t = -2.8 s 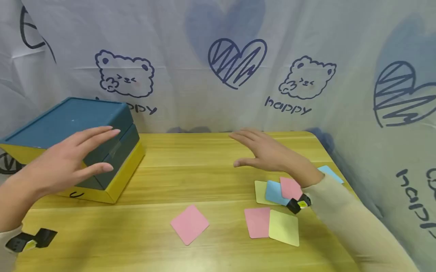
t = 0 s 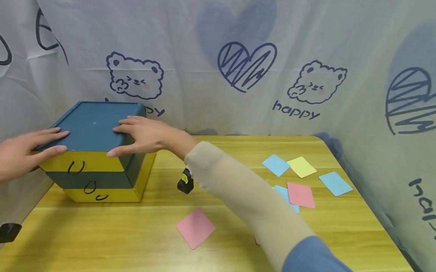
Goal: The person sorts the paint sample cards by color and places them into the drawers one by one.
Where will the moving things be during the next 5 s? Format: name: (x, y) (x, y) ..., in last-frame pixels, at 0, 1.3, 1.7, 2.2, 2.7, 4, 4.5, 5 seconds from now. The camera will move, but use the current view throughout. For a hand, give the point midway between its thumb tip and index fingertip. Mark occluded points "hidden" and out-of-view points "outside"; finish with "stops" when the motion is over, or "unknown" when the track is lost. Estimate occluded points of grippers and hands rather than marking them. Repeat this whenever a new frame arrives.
blue and yellow three-drawer cabinet: (99, 150) (174, 144) (204, 141) (231, 136) (240, 135) (242, 131) stops
yellow drawer with loop handle: (80, 162) (173, 151) (204, 146) (231, 141) (239, 139) (238, 138) (238, 139) (239, 150)
dark blue drawer with loop handle: (90, 180) (176, 168) (204, 164) (230, 158) (237, 156) (227, 157) (227, 157) hidden
left hand: (75, 139) (157, 136) (186, 131) (214, 126) (219, 122) stops
right hand: (117, 142) (200, 131) (225, 127) (250, 124) (259, 122) (241, 143) (235, 143) (238, 159)

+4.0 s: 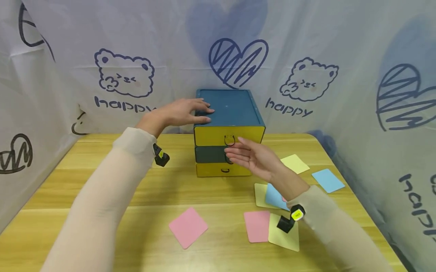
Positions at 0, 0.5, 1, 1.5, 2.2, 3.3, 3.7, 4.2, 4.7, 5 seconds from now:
yellow drawer with loop handle: (229, 136) (230, 137) (230, 148) (232, 154) stops
right hand: (232, 141) (226, 141) (229, 157) (230, 169) (229, 179) (190, 220) (190, 220) (190, 222) (185, 228) (183, 229)

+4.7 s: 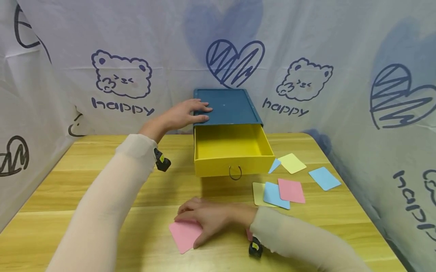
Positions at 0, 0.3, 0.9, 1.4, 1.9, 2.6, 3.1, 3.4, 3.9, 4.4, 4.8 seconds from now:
pink paint sample card: (186, 234) (186, 236) (189, 238) (189, 238) (191, 233) (218, 160) (218, 141) (212, 144) stops
right hand: (185, 228) (183, 229) (184, 232) (184, 234) (185, 231) (209, 165) (212, 144) (211, 142) (224, 147) (250, 173) (257, 203)

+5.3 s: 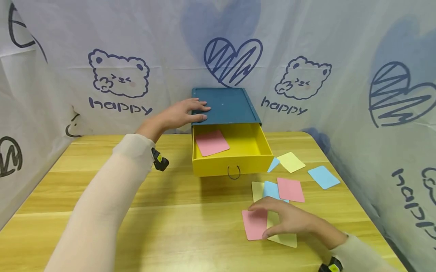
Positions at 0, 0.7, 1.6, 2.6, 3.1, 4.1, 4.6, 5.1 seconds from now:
pink paint sample card: (255, 224) (253, 225) (248, 214) (258, 158) (247, 137) (239, 142) stops
right hand: (252, 219) (245, 221) (240, 212) (251, 160) (238, 140) (266, 141) (280, 160) (284, 175)

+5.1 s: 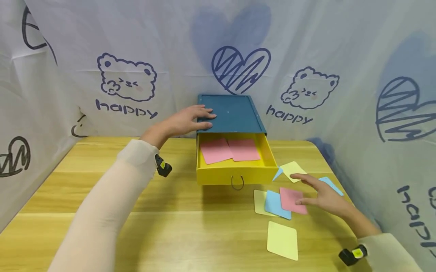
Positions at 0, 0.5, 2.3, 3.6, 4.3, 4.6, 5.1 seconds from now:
pink paint sample card: (293, 200) (292, 200) (291, 162) (219, 157) stops
right hand: (288, 185) (285, 195) (279, 163) (220, 152) (241, 168) (243, 185) (232, 185)

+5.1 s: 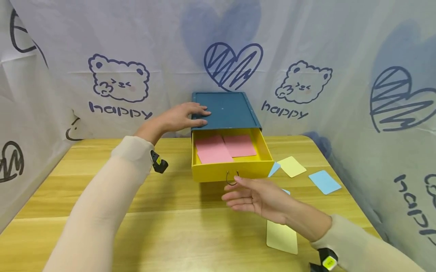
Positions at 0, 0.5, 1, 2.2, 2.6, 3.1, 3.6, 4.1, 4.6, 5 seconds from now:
yellow drawer with loop handle: (232, 160) (231, 157) (229, 148) (227, 139) stops
dark blue drawer with loop handle: hidden hidden (216, 162) (216, 162) (222, 157) (225, 168) (228, 179) stops
right hand: (229, 180) (226, 170) (225, 154) (230, 159) (224, 158) (224, 175) (227, 191) (238, 199) (266, 193) (271, 193)

